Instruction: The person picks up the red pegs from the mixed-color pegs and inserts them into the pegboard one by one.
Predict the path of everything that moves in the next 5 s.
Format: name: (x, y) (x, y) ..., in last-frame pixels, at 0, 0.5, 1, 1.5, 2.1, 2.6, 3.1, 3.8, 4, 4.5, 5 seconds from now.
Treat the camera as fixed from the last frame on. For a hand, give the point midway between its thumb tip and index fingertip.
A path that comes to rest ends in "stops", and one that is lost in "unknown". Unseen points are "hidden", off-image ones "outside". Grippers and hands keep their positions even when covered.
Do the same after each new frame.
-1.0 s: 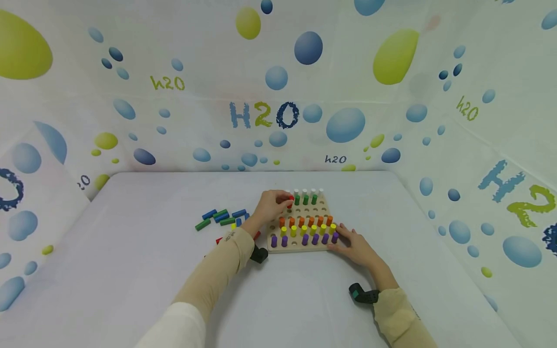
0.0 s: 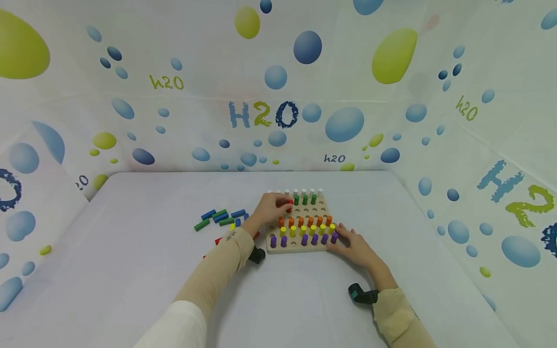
left hand: (286, 204) (285, 205) (284, 208) (283, 204) (272, 195) (261, 191) (246, 196) (226, 208) (223, 211) (221, 218) (220, 227)

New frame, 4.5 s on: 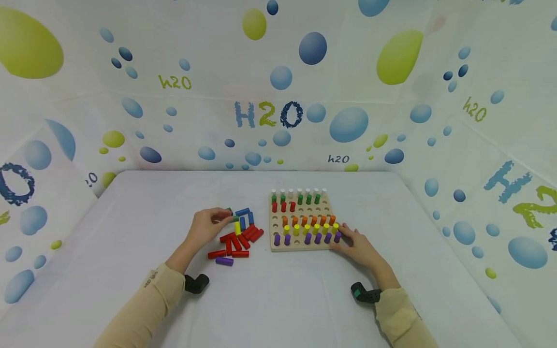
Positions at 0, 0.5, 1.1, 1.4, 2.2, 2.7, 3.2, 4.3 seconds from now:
red wooden peg: (227, 238) (227, 238) (227, 238) (229, 237) (226, 226) (229, 210) (236, 203) (290, 195)
left hand: (226, 216) (224, 225) (227, 230) (227, 233) (227, 230) (225, 211) (231, 200) (286, 194)

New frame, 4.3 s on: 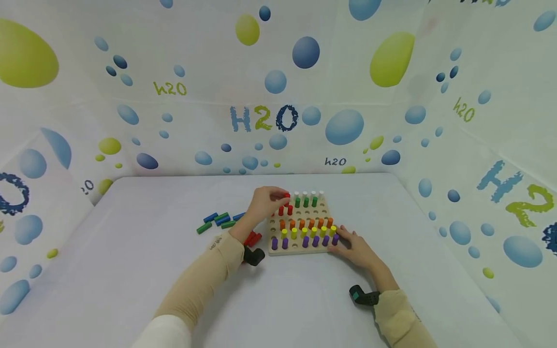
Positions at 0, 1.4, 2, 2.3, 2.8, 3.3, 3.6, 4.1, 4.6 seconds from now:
red wooden peg: (286, 198) (299, 203) (300, 208) stops
left hand: (282, 197) (295, 201) (296, 204) (295, 206) (294, 209) (276, 190) (250, 190) (226, 211) (209, 236)

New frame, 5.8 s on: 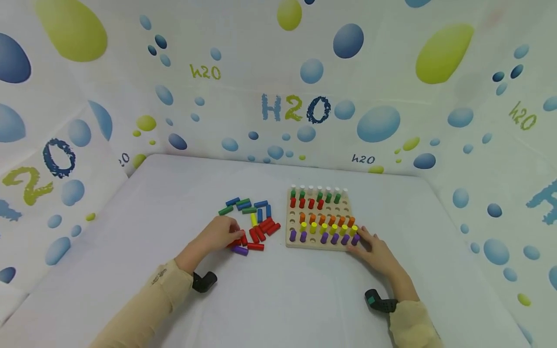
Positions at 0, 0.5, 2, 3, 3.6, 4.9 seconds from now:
red wooden peg: (243, 238) (244, 239) (256, 205) (281, 194) (301, 190) (330, 195)
left hand: (236, 233) (238, 236) (251, 207) (276, 192) (297, 190) (326, 194)

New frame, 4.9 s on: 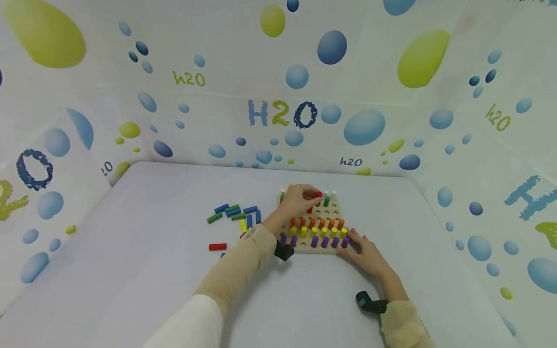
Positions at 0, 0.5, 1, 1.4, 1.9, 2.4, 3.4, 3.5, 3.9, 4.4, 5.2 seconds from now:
left hand: (315, 197) (315, 201) (315, 203) (315, 206) (313, 207) (293, 193) (235, 209) (231, 212) (222, 222) (219, 239) (218, 250)

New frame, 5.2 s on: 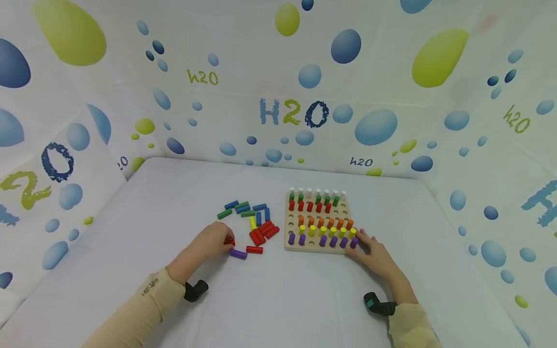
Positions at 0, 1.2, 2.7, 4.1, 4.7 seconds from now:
red wooden peg: (230, 242) (242, 227) (311, 198) (339, 200) (339, 205)
left hand: (227, 246) (246, 224) (306, 198) (334, 199) (336, 204)

